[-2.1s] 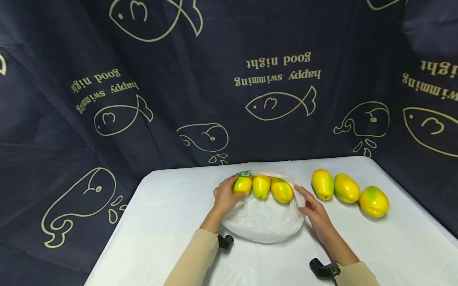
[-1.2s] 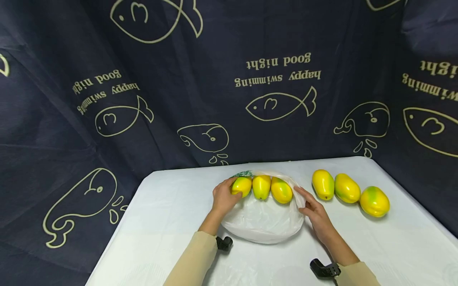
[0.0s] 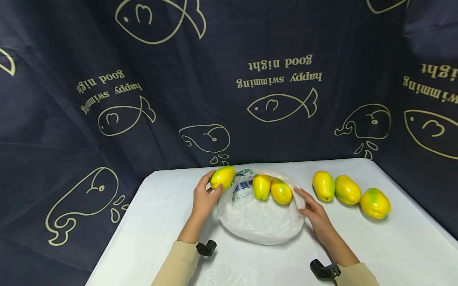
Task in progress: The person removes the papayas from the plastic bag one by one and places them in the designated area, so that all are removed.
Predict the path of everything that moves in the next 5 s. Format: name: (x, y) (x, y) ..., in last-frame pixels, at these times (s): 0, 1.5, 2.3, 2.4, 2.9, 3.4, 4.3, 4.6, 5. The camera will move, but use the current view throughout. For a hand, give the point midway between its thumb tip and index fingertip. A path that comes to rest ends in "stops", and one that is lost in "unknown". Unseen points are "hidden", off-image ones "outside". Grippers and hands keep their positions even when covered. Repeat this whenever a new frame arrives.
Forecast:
yellow-green papaya: (223, 177) (199, 191) stops
left hand: (219, 178) (197, 193) (198, 191) (198, 190) (201, 183) (217, 175) (249, 181) (255, 183) (260, 184)

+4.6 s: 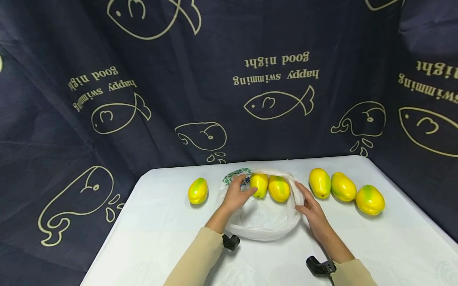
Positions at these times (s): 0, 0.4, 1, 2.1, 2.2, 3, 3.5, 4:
yellow-green papaya: (259, 185) (259, 185) (259, 184) (255, 186) (254, 187) (237, 180) (220, 177) (201, 174)
left hand: (252, 181) (257, 182) (259, 184) (254, 186) (254, 187) (235, 183) (218, 180) (199, 178)

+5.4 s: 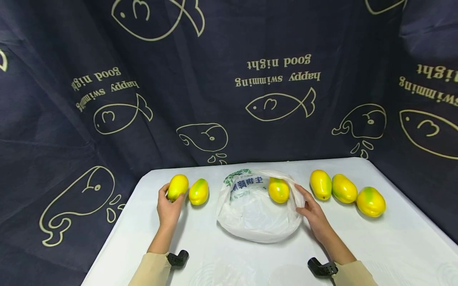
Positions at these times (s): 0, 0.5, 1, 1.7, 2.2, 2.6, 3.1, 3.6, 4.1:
left hand: (175, 190) (178, 194) (178, 196) (179, 194) (188, 184) (209, 175) (234, 172) (255, 178) (269, 183)

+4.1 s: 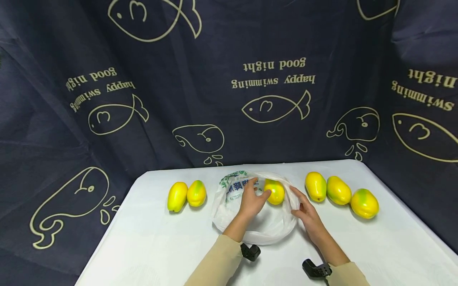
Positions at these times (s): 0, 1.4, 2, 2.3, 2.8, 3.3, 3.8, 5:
yellow-green papaya: (274, 192) (274, 190) (273, 191) (273, 192) (270, 193) (255, 198) (238, 203) (204, 212)
left hand: (264, 185) (275, 191) (274, 191) (275, 192) (270, 195) (255, 202) (238, 205) (202, 215)

